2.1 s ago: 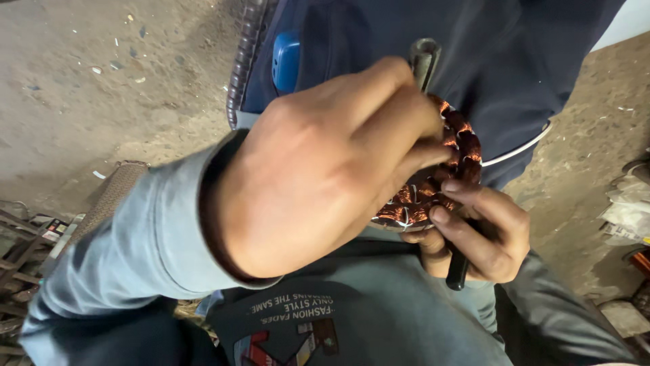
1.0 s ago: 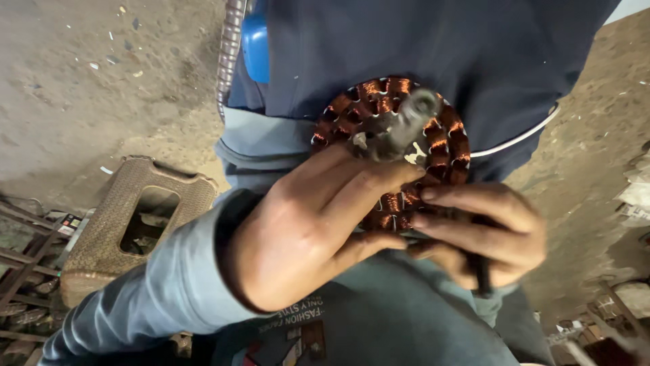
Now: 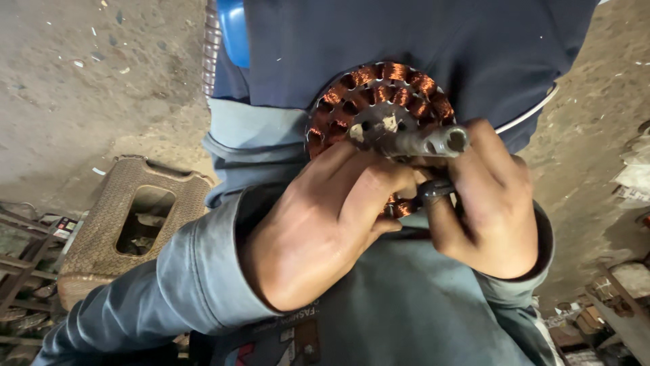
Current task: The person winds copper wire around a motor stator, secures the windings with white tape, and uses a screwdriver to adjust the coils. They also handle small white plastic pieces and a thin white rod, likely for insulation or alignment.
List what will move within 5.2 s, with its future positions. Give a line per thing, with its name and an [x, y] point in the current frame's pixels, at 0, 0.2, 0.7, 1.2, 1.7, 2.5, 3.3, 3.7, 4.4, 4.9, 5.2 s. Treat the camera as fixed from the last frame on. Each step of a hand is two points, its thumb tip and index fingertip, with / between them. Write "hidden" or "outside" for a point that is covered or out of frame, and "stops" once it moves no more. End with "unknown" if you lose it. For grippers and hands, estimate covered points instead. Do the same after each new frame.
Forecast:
copper-wound motor stator with metal shaft: [382, 137] [384, 138] [383, 135] [384, 135] [383, 132] [398, 145] outside outside hidden hidden hidden
black-handled screwdriver: [435, 189] [451, 194] [478, 163] [498, 175] [647, 76] [485, 146] hidden hidden [384, 20] [352, 37] [344, 60]
left hand: [390, 234]/[408, 180] [390, 231]/[404, 187] [388, 227]/[397, 196] [388, 230]/[383, 202] [386, 242]/[398, 188] [327, 223]/[346, 199] [126, 78]/[108, 23] unknown
right hand: [443, 187]/[428, 157] [438, 176]/[435, 156] [439, 186]/[432, 172] [451, 184]/[445, 171] [521, 83]/[532, 67] [434, 160]/[434, 126] unknown

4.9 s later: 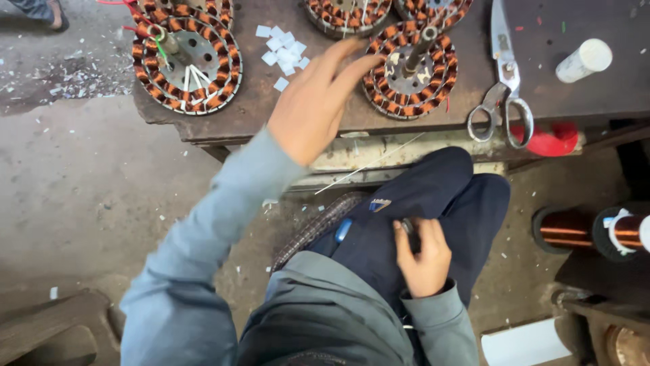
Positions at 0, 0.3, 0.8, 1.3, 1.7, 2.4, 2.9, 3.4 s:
black-handled screwdriver: [410, 232] [406, 238] [401, 238] [360, 289] [361, 284] [376, 249] [370, 203] [466, 95]
left hand: [340, 101]/[365, 65] [347, 74]/[358, 54] [290, 120]/[286, 110] [361, 172]/[341, 127] [310, 89]/[311, 70] [199, 215]/[179, 195] [333, 193]/[332, 185] [378, 134]/[370, 104]
right hand: [398, 224]/[409, 223] [394, 228]/[404, 226] [387, 229]/[398, 227] [347, 279]/[358, 278] [346, 278]/[354, 276] [356, 253]/[360, 243] [398, 228]/[392, 224] [476, 110]/[483, 116]

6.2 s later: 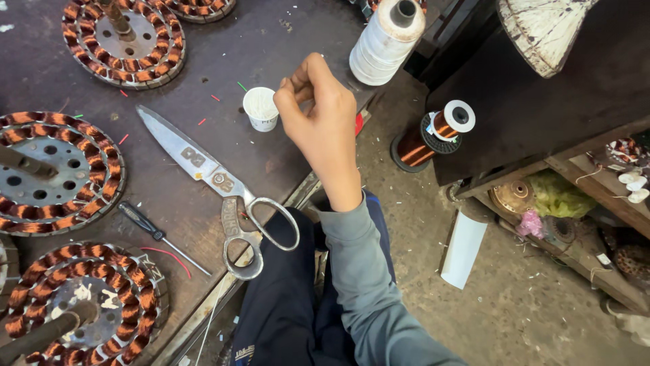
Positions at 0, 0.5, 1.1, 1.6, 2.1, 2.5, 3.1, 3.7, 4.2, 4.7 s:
right hand: [285, 83]/[301, 88] [286, 95]/[297, 102] [222, 335]/[237, 318] outside outside outside outside outside outside outside

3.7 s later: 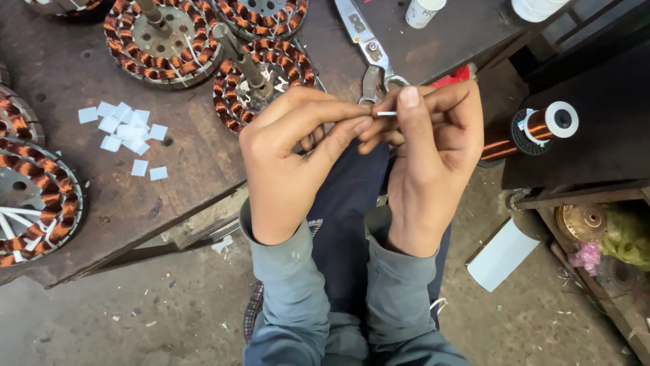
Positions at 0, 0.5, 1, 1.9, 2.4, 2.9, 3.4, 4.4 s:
short thin white rod: [393, 113] [386, 118] [386, 117] [387, 116] [372, 119] [362, 132] [368, 134] [386, 111]
left hand: [359, 119]/[356, 106] [362, 122]/[354, 111] [362, 122]/[356, 111] [363, 121]/[357, 109] [353, 125]/[348, 111] [345, 134]/[336, 118] [357, 138]/[348, 120] [354, 122]/[346, 108]
right hand: [413, 95]/[419, 113] [404, 97]/[408, 120] [405, 98]/[407, 121] [405, 97]/[410, 115] [389, 106]/[396, 118] [360, 132]/[365, 126] [384, 146]/[385, 120] [390, 114]/[384, 106]

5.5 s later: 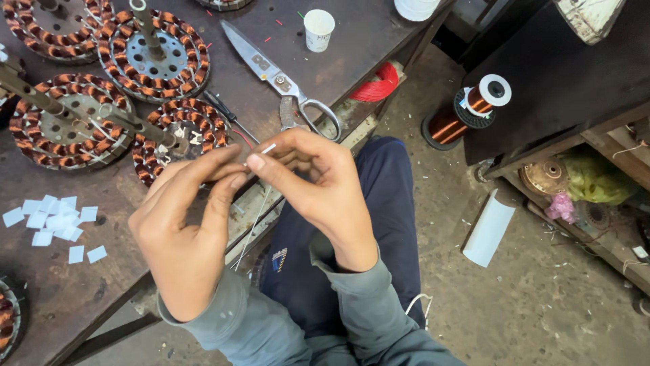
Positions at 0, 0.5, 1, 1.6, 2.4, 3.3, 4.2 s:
short thin white rod: [261, 154] [258, 167] [271, 164] [291, 178] [284, 156] [273, 155] [267, 144]
left hand: [236, 174]/[225, 150] [232, 176]/[220, 148] [241, 182]/[230, 157] [255, 190]/[246, 175] [250, 165]/[211, 152] [247, 167]/[193, 152] [244, 161]/[193, 146]
right hand: [255, 164]/[257, 156] [252, 177]/[254, 163] [263, 182]/[265, 167] [280, 196]/[283, 181] [271, 162]/[275, 157] [264, 162]/[265, 151] [265, 151]/[261, 140]

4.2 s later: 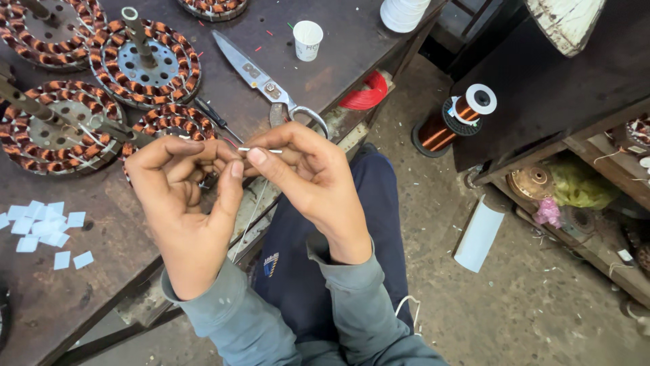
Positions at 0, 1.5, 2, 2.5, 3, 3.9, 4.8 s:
short thin white rod: [260, 150] [262, 153] [263, 156] [263, 157] [267, 164] [263, 171] [240, 171]
left hand: [238, 167]/[188, 153] [230, 164]/[191, 153] [229, 167]/[189, 157] [232, 167]/[192, 160] [236, 169]/[203, 152] [230, 177]/[225, 167] [220, 175]/[211, 168]
right hand: [259, 157]/[254, 147] [256, 157]/[255, 150] [257, 159]/[259, 154] [257, 159]/[260, 155] [258, 170]/[258, 162] [258, 178]/[260, 168] [260, 169]/[271, 163]

